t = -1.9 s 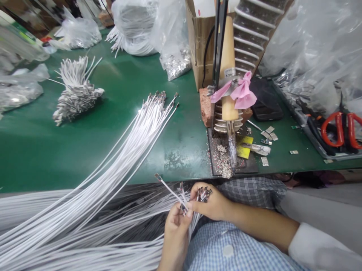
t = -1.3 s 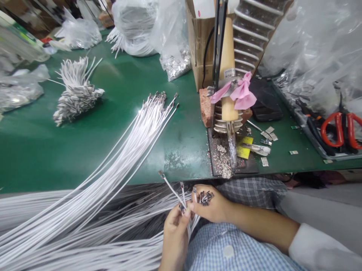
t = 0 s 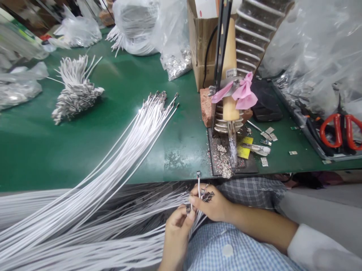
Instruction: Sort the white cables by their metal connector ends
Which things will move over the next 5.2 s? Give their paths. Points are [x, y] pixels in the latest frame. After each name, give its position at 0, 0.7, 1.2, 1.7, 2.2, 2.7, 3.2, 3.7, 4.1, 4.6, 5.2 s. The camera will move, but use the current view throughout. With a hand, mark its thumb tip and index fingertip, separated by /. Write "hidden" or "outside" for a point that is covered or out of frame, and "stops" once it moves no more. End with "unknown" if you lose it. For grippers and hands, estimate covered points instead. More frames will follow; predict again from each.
bundle of white cables with metal connectors: [165, 214] [162, 219] [153, 218] [149, 219] [147, 215] [147, 215] [147, 215] [147, 215] hidden hidden hidden
bundle of white cables with metal connectors: [122, 164] [122, 164] [122, 164] [122, 164] [122, 164] [120, 179] [124, 189] hidden [119, 245] [138, 220] [142, 214]
left hand: [192, 213]/[193, 215] [194, 212]/[193, 213] [184, 213]/[186, 217] [182, 212]/[184, 211] [122, 200]/[110, 187] [132, 207]/[105, 192] [138, 198]/[129, 202] unknown
right hand: [190, 200]/[194, 204] [189, 208]/[189, 207] [189, 203]/[190, 201] [193, 199]/[189, 198] [214, 232]/[210, 231] [210, 229]/[206, 228] [209, 232]/[206, 232] [198, 234]/[198, 236] [181, 235]/[180, 230] [167, 201]/[167, 207] [164, 211]/[171, 208]

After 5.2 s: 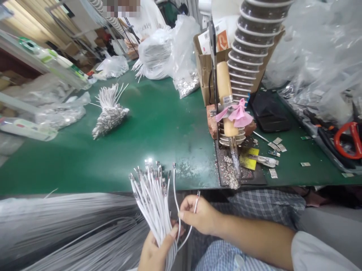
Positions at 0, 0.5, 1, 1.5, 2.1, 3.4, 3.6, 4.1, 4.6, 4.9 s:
bundle of white cables with metal connectors: [158, 218] [154, 215] [162, 216] [155, 215] [176, 199] [220, 171] [220, 170] [219, 169] [208, 201] [160, 218]
left hand: [176, 227]/[172, 221] [172, 226]/[166, 220] [178, 228]/[175, 222] [174, 225]/[169, 220] [202, 213]/[195, 223] [229, 190]/[234, 187] [228, 187]/[234, 179] [229, 188]/[235, 181] [226, 214]/[226, 215] [187, 231]/[186, 231]
right hand: [177, 217]/[183, 215] [177, 246]/[179, 236] [175, 225]/[180, 222] [191, 227]/[193, 226] [327, 231]/[309, 249] [260, 192]/[253, 198] [260, 188]/[251, 194] [259, 190]/[250, 196] [266, 220]/[262, 229] [231, 244]/[231, 252]

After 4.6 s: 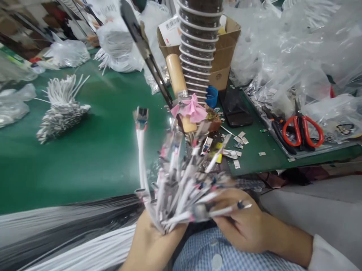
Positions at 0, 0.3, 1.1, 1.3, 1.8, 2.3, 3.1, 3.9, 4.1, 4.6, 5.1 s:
bundle of white cables with metal connectors: [173, 202] [114, 231] [131, 224] [135, 223] [136, 226] [139, 232] [127, 235] [134, 230] [134, 233] [137, 231] [134, 230]
left hand: [187, 213]/[187, 213] [144, 238]/[147, 237] [151, 228]/[147, 212] [152, 228]/[149, 212] [153, 229]/[150, 214] [155, 236]/[153, 223] [143, 230]/[136, 223] [148, 230]/[147, 224] [150, 233]/[148, 223] [152, 233]/[150, 219] [149, 232]/[148, 224]
right hand: [219, 213]/[215, 222] [188, 242]/[188, 250] [143, 217]/[156, 215] [143, 220]/[151, 216] [146, 211]/[158, 214] [144, 218]/[154, 216] [149, 215]/[161, 216] [153, 230]/[155, 228] [143, 228]/[150, 221] [146, 220]/[150, 220] [141, 222]/[149, 221]

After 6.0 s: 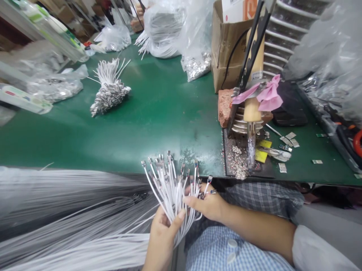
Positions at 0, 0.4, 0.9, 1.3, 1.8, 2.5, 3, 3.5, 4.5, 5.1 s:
bundle of white cables with metal connectors: [173, 205] [173, 205] [170, 205] [175, 204] [172, 209] [173, 210] [171, 209] [165, 208] [180, 203] [183, 204]
left hand: [183, 209]/[178, 195] [183, 207]/[175, 193] [178, 204]/[171, 191] [184, 209]/[179, 197] [179, 207]/[174, 203] [183, 209]/[177, 206] [179, 209]/[172, 206] [175, 208]/[172, 207] [187, 205]/[183, 192] [193, 207]/[188, 195]
right hand: [184, 200]/[183, 201] [185, 201]/[180, 198] [185, 199]/[185, 201] [183, 201]/[180, 195] [186, 198]/[187, 203] [190, 195]/[193, 197] [191, 195]/[198, 199] [200, 197]/[200, 184] [193, 191]/[190, 203] [188, 203]/[192, 200]

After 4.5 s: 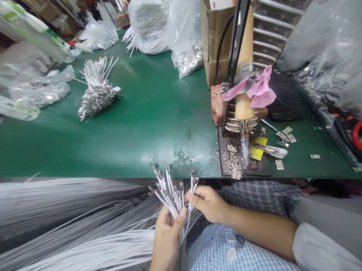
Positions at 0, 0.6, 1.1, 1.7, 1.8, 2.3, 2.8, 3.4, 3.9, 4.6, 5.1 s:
bundle of white cables with metal connectors: [176, 207] [178, 208] [177, 209] [170, 210] [169, 212] [179, 208] [181, 207] [183, 206] [186, 208] stops
left hand: [183, 208]/[180, 195] [189, 211]/[184, 197] [187, 210]/[182, 206] [176, 205]/[173, 205] [175, 204]/[175, 201] [187, 206]/[184, 199] [191, 209]/[186, 199] [190, 209]/[188, 199] [194, 210]/[190, 202] [192, 209]/[189, 202] [194, 209]/[194, 207]
right hand: [188, 195]/[186, 206] [183, 208]/[188, 203] [188, 199]/[191, 200] [187, 214]/[186, 206] [185, 218]/[183, 207] [190, 204]/[194, 205] [188, 194]/[193, 199] [189, 204]/[193, 203] [189, 198]/[193, 198] [190, 194]/[192, 199] [188, 200]/[196, 200]

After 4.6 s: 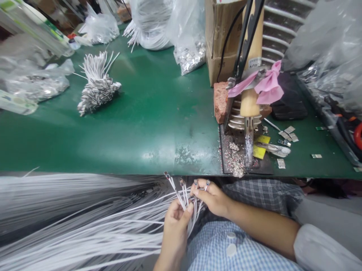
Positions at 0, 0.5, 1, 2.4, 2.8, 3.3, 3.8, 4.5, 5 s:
bundle of white cables with metal connectors: [187, 205] [188, 205] [186, 211] [169, 211] [168, 211] [169, 211] [167, 211] [167, 211] [144, 205]
left hand: [192, 206]/[190, 199] [194, 206]/[195, 204] [179, 201]/[179, 200] [191, 203]/[188, 198] [193, 204]/[190, 201] [195, 205]/[191, 204] [191, 204]/[187, 204] [194, 203]/[189, 207] [176, 188]/[164, 182]
right hand: [191, 192]/[193, 197] [189, 197]/[196, 198] [197, 198]/[202, 200] [189, 199]/[193, 199] [191, 195]/[193, 198] [194, 200]/[195, 199] [191, 194]/[196, 198] [193, 198]/[196, 202] [192, 198]/[188, 189]

